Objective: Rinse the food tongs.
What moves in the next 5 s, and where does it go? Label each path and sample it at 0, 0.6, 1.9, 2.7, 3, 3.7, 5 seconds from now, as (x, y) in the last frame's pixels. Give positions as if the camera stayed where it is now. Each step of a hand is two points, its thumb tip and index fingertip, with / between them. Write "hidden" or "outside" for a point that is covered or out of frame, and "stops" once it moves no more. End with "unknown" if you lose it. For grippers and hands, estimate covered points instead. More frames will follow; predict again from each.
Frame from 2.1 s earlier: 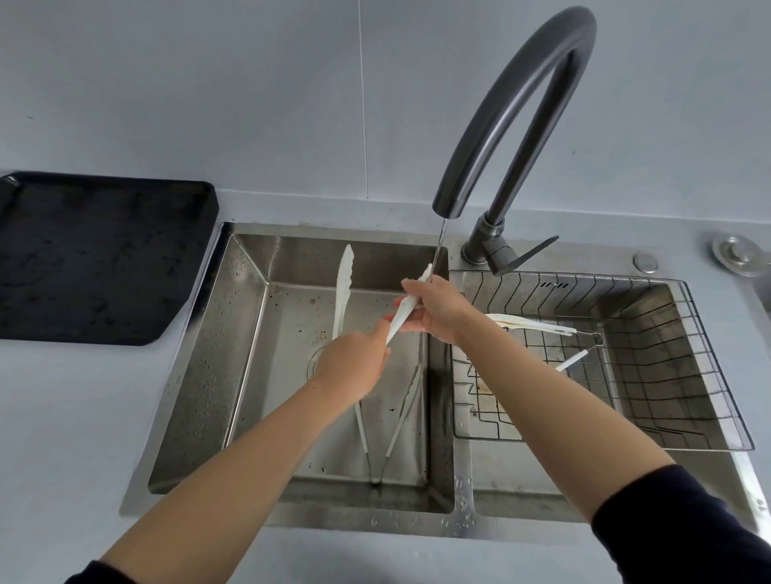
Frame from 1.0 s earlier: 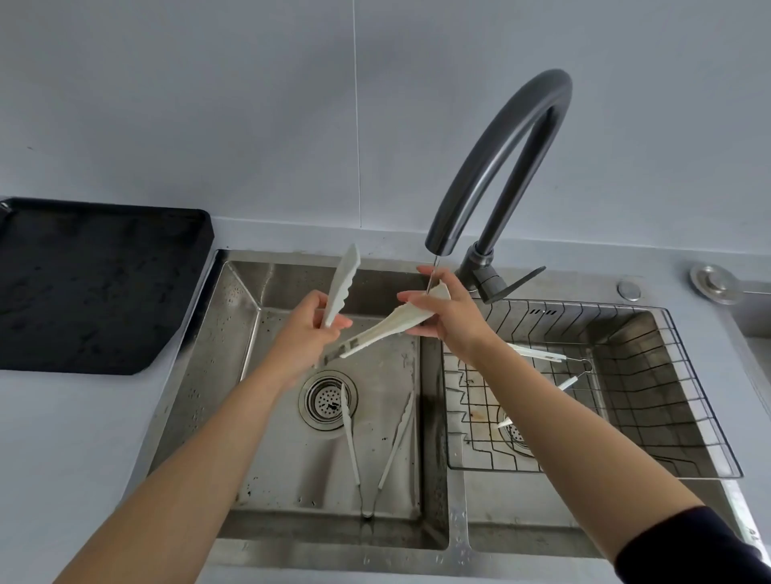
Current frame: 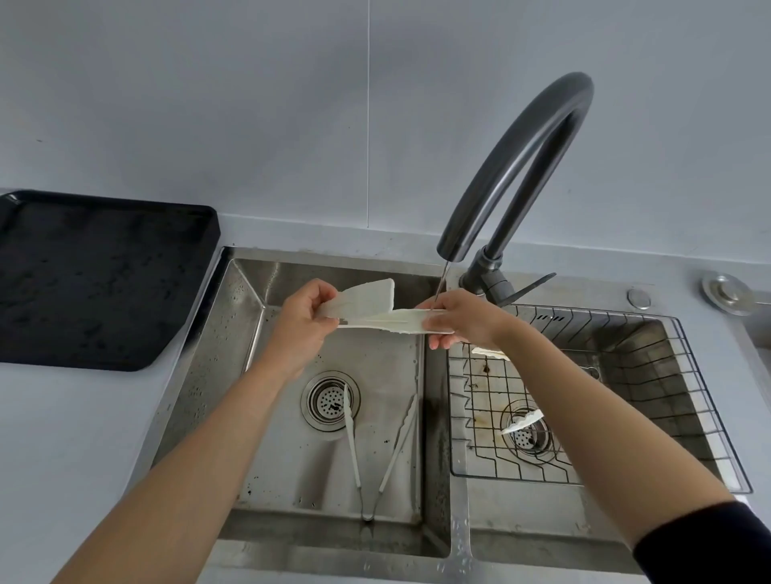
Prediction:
white food tongs: (376, 312) (347, 314) (387, 340) (360, 356) (363, 345) (344, 380) (359, 454)
left hand: (335, 322)/(340, 305) (318, 306)/(324, 285) (397, 354)/(403, 357) (354, 368)/(366, 369) (362, 358)/(366, 358) (349, 375)/(364, 384) (329, 394)/(332, 417)
right hand: (422, 322)/(410, 320) (402, 323)/(387, 314) (407, 325)/(428, 302) (400, 351)/(414, 329) (414, 304)/(408, 307) (377, 358)/(372, 360) (372, 411)/(383, 423)

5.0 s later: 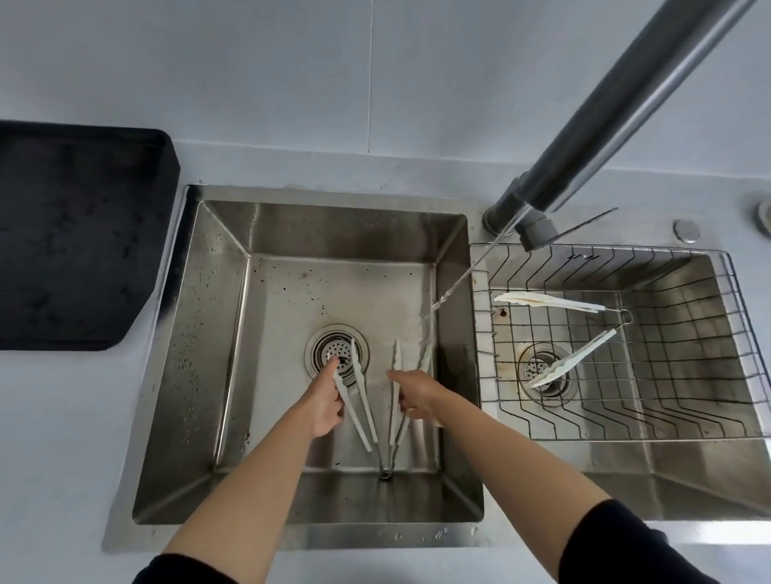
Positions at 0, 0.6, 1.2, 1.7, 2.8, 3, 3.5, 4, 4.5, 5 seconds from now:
white food tongs: (564, 330) (564, 330) (555, 330) (594, 326) (453, 323) (452, 320) (448, 320) (451, 337) (443, 351) (441, 345)
left hand: (337, 354)/(341, 374) (490, 352)/(482, 334) (509, 341)/(496, 295) (508, 340)/(492, 292) (465, 301)/(460, 314) (461, 301)/(467, 315) (452, 306)/(455, 311) (467, 310)/(474, 314) (452, 333)/(455, 331) (454, 341)/(458, 338)
right hand: (386, 369)/(397, 378) (548, 319)/(537, 307) (607, 353)/(586, 339) (631, 362)/(620, 352) (461, 321)/(444, 329) (457, 322)/(441, 324) (493, 291)/(474, 281) (441, 299)/(428, 286) (418, 278)/(423, 264) (441, 232)/(421, 242)

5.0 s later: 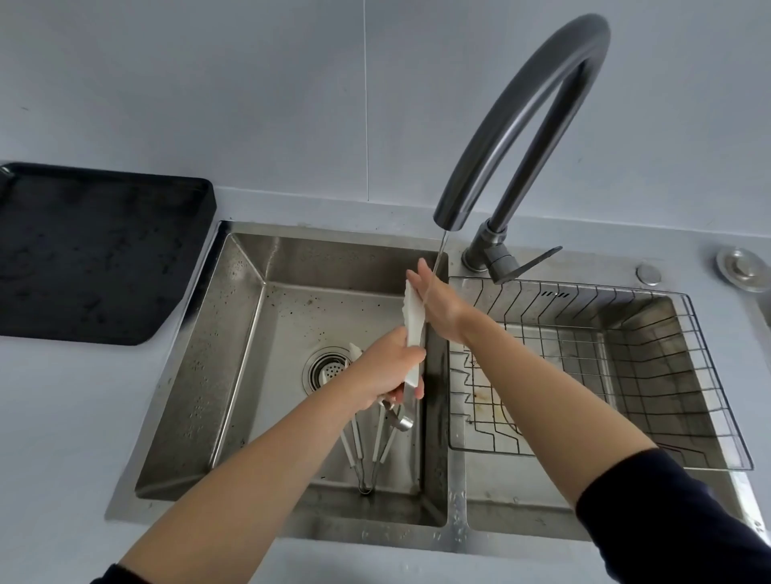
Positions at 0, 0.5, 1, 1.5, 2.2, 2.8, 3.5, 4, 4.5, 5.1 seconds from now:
white food tongs: (407, 352) (386, 346) (374, 342) (406, 321) (423, 337) (412, 365) (414, 365) (378, 355) (369, 332) (369, 300)
left hand: (420, 350)/(425, 349) (409, 353)/(401, 333) (357, 327)/(361, 333) (417, 319)/(423, 319) (432, 340)/(444, 336) (423, 363)/(428, 361) (425, 368)/(427, 366) (387, 371)/(392, 366) (359, 332)/(320, 284) (338, 310)/(348, 301)
right hand: (415, 261)/(403, 272) (404, 307)/(424, 271) (419, 298)/(417, 288) (425, 315)/(427, 309) (414, 338)/(409, 307) (398, 308)/(407, 284) (402, 290)/(419, 269) (414, 269)/(404, 288) (415, 295)/(420, 282) (414, 319)/(421, 298)

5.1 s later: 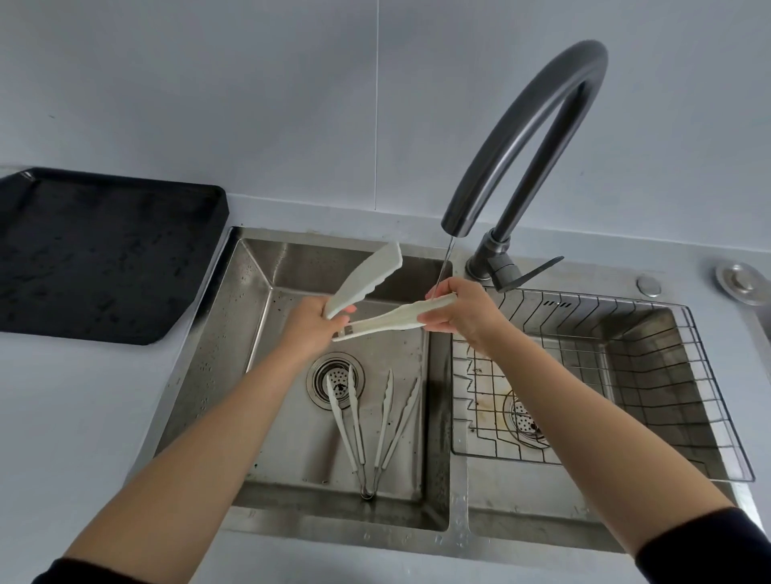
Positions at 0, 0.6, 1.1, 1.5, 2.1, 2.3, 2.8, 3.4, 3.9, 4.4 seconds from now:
white food tongs: (376, 305) (372, 295) (358, 291) (349, 289) (342, 301) (358, 313) (391, 317) (372, 286) (373, 278) (359, 269)
left hand: (345, 314)/(355, 305) (345, 300)/(351, 296) (317, 293)/(327, 282) (317, 291)/(319, 279) (316, 276)/(324, 294) (340, 310)/(348, 330) (385, 345)/(393, 361) (347, 288)/(352, 289) (346, 279)/(345, 283) (336, 282)/(333, 268)
right hand: (419, 324)/(426, 304) (398, 296)/(437, 308) (410, 304)/(398, 295) (413, 300)/(390, 295) (399, 296)/(392, 308) (406, 286)/(412, 260) (435, 291)/(432, 299) (410, 297)/(431, 304) (428, 300)/(414, 295) (393, 288)/(412, 287)

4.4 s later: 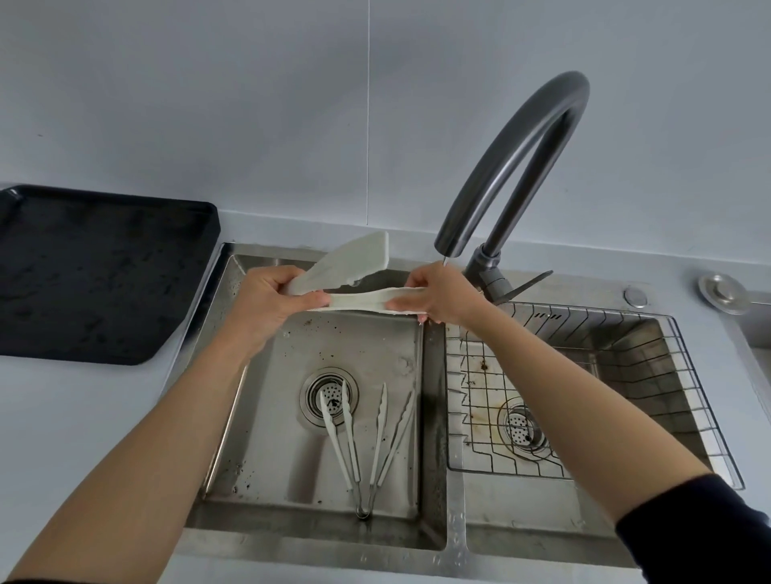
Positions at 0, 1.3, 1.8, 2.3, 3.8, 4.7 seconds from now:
white food tongs: (358, 448) (358, 448) (358, 448) (357, 441) (380, 375) (435, 385)
white food tongs: (353, 287) (337, 417) (347, 443) (349, 446) (373, 373) (422, 378)
white food tongs: (373, 447) (373, 447) (373, 447) (373, 445) (390, 372) (442, 381)
left hand: (330, 300)/(327, 287) (337, 438)/(335, 437) (346, 457)/(339, 461) (361, 431)/(317, 419) (375, 363)/(351, 343) (414, 358)/(405, 340)
right hand: (387, 304)/(406, 304) (355, 382)/(361, 391) (359, 421)/(375, 420) (361, 425)/(415, 418) (412, 290)/(405, 311) (444, 337)/(456, 323)

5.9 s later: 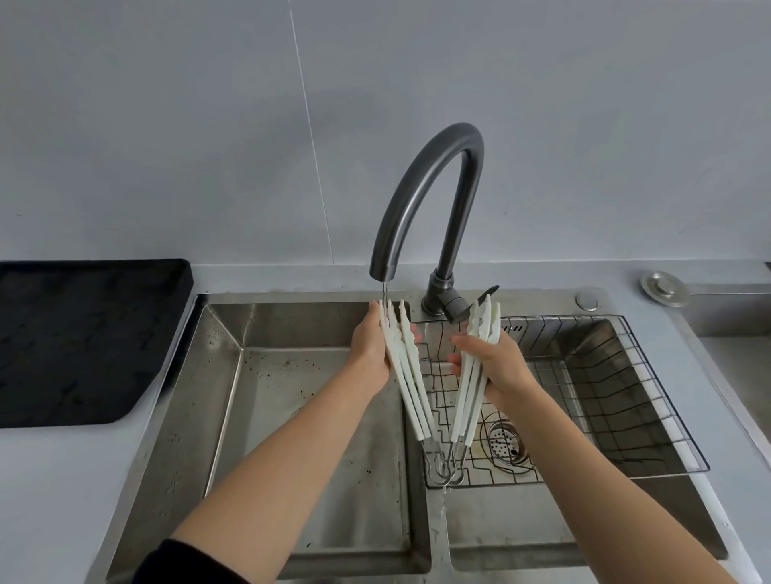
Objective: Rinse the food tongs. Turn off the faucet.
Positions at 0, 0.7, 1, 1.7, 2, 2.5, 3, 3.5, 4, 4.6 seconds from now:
white food tongs: (440, 385) (398, 373) (345, 377) (340, 380) (336, 380) (336, 380) (337, 380) (332, 390) (325, 371) (322, 378)
white food tongs: (432, 385) (392, 373) (338, 377) (333, 380) (329, 380) (329, 380) (329, 380) (325, 391) (318, 372) (314, 379)
white food tongs: (448, 384) (406, 372) (354, 377) (350, 379) (344, 380) (344, 379) (346, 379) (340, 386) (332, 367) (331, 375)
left hand: (377, 302)/(406, 314) (392, 324)/(375, 313) (328, 333)/(315, 315) (322, 340)/(307, 321) (316, 341)/(300, 322) (320, 339)/(304, 323) (319, 338)/(304, 323) (322, 369)/(317, 363) (316, 372)/(311, 367) (312, 375)/(302, 366)
right hand: (450, 341)/(459, 331) (410, 318)/(416, 313) (358, 318)/(364, 319) (455, 279)/(454, 286) (477, 272)/(505, 265) (464, 250)/(477, 261) (351, 369)/(374, 348) (338, 386)/(340, 386) (318, 375)/(325, 362) (323, 389)/(342, 361)

